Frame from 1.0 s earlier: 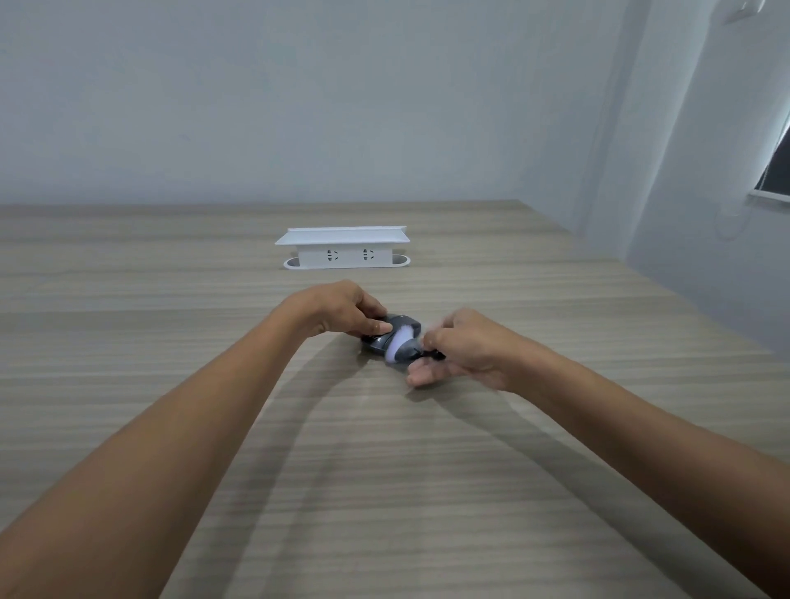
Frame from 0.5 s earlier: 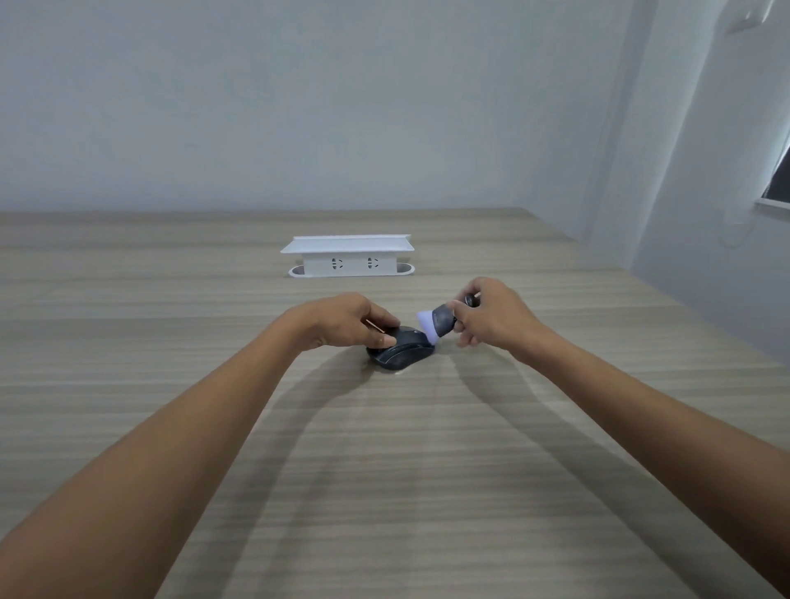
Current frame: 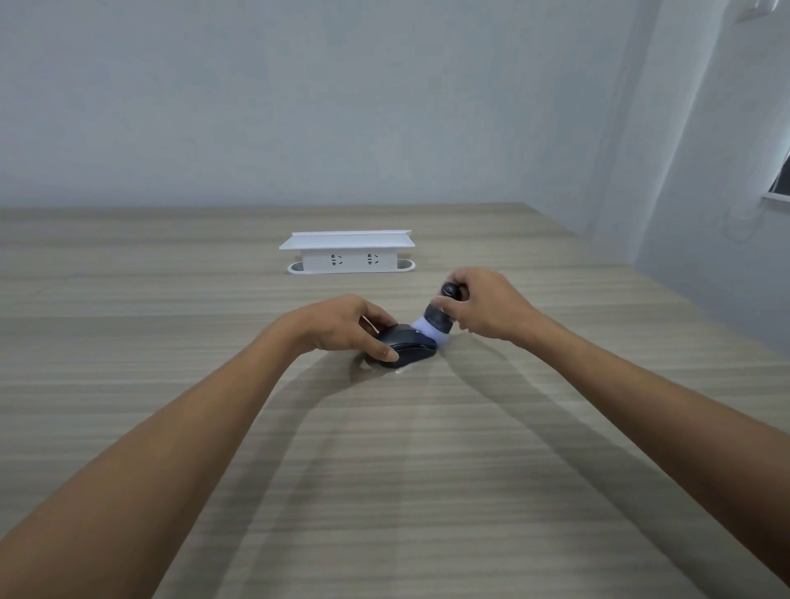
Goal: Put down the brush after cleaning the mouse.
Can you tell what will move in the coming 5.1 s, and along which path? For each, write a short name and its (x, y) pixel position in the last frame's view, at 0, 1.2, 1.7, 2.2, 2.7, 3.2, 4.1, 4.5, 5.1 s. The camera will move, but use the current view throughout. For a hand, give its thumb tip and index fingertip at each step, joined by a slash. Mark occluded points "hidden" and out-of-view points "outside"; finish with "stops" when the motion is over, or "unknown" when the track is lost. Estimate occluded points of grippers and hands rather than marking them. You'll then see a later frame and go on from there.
black brush with lavender bristles: (438, 316) (428, 315) (440, 318) (444, 311) (437, 316) (472, 322) (460, 326) (454, 340) (450, 333)
left hand: (394, 358)/(399, 333) (393, 357)/(403, 334) (393, 358)/(402, 332) (407, 355)/(401, 344) (422, 335)/(403, 313) (388, 373)/(427, 329) (411, 357)/(396, 335) stops
right hand: (439, 297)/(446, 304) (427, 296)/(436, 303) (437, 299)/(446, 306) (451, 295)/(459, 303) (448, 301)/(451, 308) (492, 312)/(489, 323) (481, 319)/(473, 327) (475, 329)/(469, 339) (471, 320)/(463, 331)

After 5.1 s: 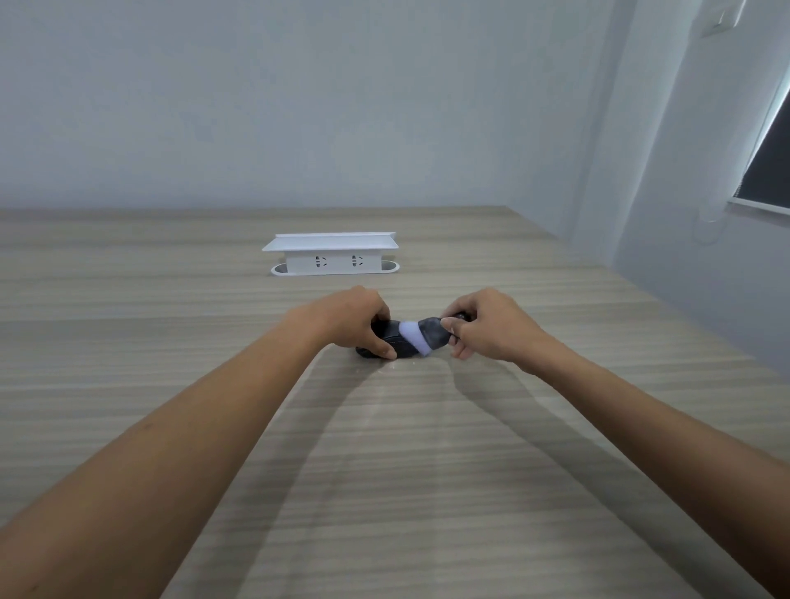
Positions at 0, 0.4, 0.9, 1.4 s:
black brush with lavender bristles: (432, 332) (434, 330) (454, 318) (467, 322)
left hand: (394, 355)/(379, 336) (394, 355)/(378, 337) (368, 347)/(405, 329) (347, 313)/(413, 307)
right hand: (453, 319)/(445, 330) (453, 319)/(445, 330) (475, 309)/(464, 317) (481, 325)/(472, 320)

